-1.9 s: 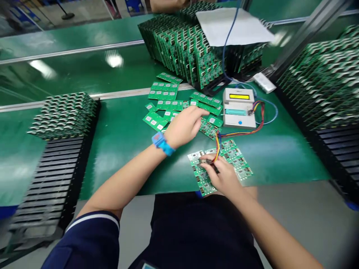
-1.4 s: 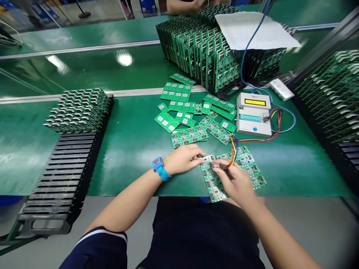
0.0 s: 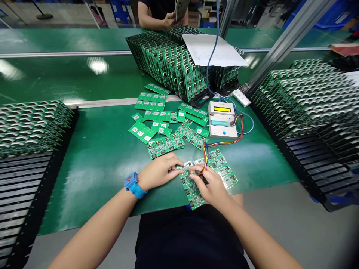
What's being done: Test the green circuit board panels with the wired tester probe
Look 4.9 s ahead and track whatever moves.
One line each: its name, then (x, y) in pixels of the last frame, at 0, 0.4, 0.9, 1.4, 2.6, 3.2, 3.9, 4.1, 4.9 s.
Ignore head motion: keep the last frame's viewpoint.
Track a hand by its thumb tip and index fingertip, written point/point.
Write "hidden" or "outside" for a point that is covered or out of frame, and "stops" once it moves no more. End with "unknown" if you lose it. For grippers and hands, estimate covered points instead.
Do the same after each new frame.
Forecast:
tester probe with colored wires: (200, 174) (200, 174) (200, 174) (205, 184) stops
left hand: (183, 171)/(185, 166) (183, 173)/(185, 166) (185, 178)/(186, 167) (185, 178)/(187, 165) (184, 179)/(187, 152) (184, 178)/(187, 152) (184, 177)/(189, 160) stops
right hand: (194, 175)/(190, 170) (193, 175)/(190, 170) (194, 176)/(191, 171) (200, 186)/(197, 179) (197, 188)/(193, 181) stops

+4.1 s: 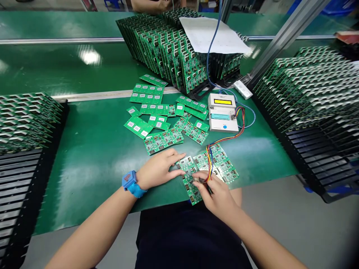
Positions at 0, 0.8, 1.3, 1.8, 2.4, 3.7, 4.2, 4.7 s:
tester probe with colored wires: (204, 182) (204, 182) (207, 182) (212, 192) (210, 193) stops
left hand: (184, 173)/(189, 155) (185, 175)/(190, 157) (187, 184)/(191, 163) (187, 184)/(190, 164) (187, 183)/(190, 164) (191, 177)/(200, 165) (196, 184)/(202, 173) (196, 184)/(203, 173)
right hand: (198, 184)/(193, 177) (198, 183)/(193, 176) (201, 184)/(197, 178) (206, 194)/(203, 187) (205, 194)/(201, 189) stops

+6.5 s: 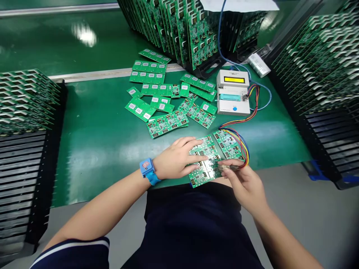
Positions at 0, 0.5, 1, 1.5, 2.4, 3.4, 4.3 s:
tester probe with colored wires: (233, 167) (231, 168) (230, 168) (224, 172) (223, 172) (223, 173) (226, 158)
right hand: (225, 170)/(222, 164) (224, 170)/(221, 164) (224, 170)/(219, 165) (217, 174)/(213, 168) (217, 174)/(213, 168) (217, 174)/(214, 168) (219, 160)/(217, 154)

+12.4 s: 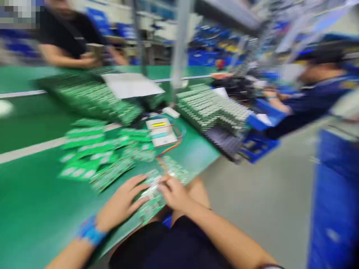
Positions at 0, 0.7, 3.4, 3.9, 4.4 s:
tester probe with colored wires: (166, 182) (149, 188) hidden hidden (140, 181)
large green circuit board panel: (150, 197) (127, 205) hidden hidden (131, 208)

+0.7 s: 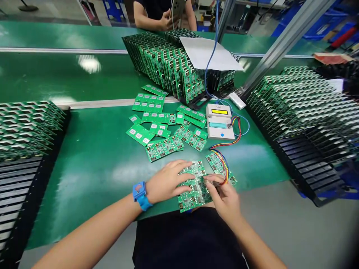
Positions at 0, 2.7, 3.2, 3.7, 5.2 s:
tester probe with colored wires: (217, 184) hidden hidden (212, 171) (210, 170)
large green circuit board panel: (194, 186) hidden hidden (202, 196) (195, 185)

